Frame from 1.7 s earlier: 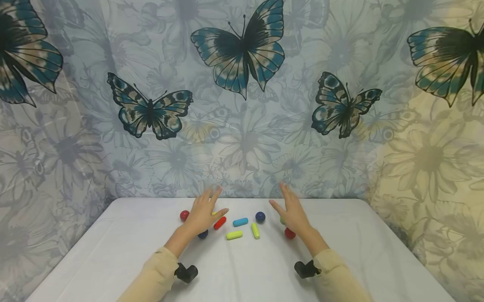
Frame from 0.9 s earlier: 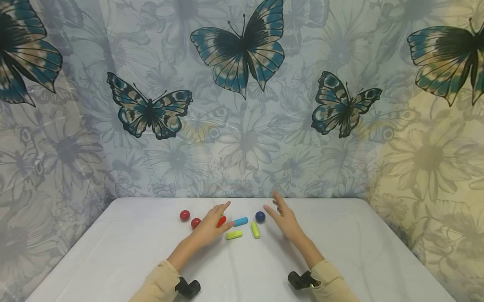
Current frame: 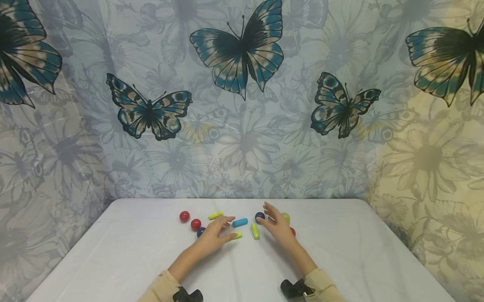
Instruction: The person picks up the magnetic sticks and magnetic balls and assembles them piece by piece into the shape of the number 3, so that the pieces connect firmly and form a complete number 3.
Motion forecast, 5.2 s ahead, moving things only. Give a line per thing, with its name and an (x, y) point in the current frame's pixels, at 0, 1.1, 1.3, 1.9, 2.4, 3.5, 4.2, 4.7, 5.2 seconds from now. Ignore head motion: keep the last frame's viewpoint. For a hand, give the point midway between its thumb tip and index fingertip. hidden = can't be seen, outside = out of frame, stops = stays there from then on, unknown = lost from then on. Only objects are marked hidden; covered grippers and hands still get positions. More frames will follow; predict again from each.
yellow-green magnetic stick: (235, 236) (234, 235) (234, 235) (234, 235) (234, 235) (241, 241) (242, 245) stops
left hand: (242, 227) (241, 237) (241, 237) (241, 237) (241, 237) (248, 244) stops
right hand: (268, 211) (267, 218) stops

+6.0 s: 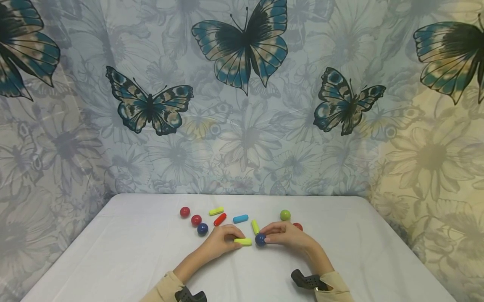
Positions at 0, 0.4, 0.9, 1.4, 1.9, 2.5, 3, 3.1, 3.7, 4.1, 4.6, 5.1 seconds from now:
left hand: (250, 243) (250, 243) (250, 243) (250, 243) (250, 243) (250, 242) (250, 242) (250, 242) (241, 225) (227, 214) (208, 206) (196, 205)

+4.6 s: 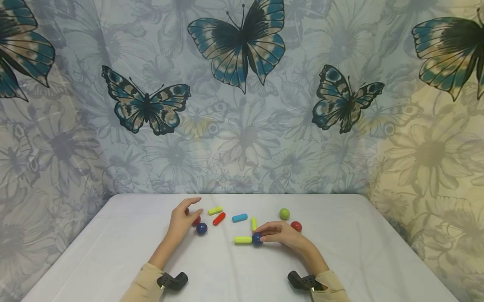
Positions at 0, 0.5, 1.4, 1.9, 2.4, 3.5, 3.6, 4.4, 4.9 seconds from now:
red magnetic ball: (185, 211) (180, 210) (171, 211) (170, 211) (175, 209) (207, 210) (209, 212) (221, 226) (224, 229)
left hand: (207, 205) (195, 204) (179, 209) (177, 210) (182, 208) (215, 212) (217, 215) (230, 227) (234, 232)

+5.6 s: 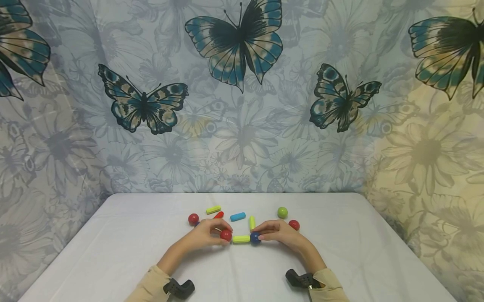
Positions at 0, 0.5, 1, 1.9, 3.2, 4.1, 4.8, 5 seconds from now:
left hand: (237, 238) (237, 241) (242, 239) (248, 240) stops

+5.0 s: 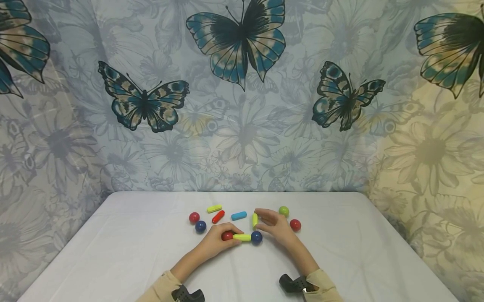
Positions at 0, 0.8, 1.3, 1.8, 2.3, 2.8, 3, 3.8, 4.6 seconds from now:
right hand: (262, 219) (262, 221) (264, 220) (264, 220) (266, 215) (281, 205) (289, 205) (300, 220) (298, 222)

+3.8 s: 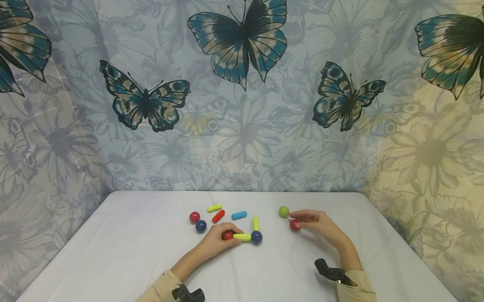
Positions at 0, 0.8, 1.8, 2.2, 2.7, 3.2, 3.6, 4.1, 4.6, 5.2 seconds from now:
red magnetic ball: (295, 225) (293, 222) (273, 214) (269, 214) (263, 211) (260, 209) (256, 210) (256, 212) (255, 213) hidden
right hand: (301, 220) (298, 222) (278, 213) (274, 212) (268, 210) (265, 208) (262, 210) (262, 211) (260, 207) (250, 206)

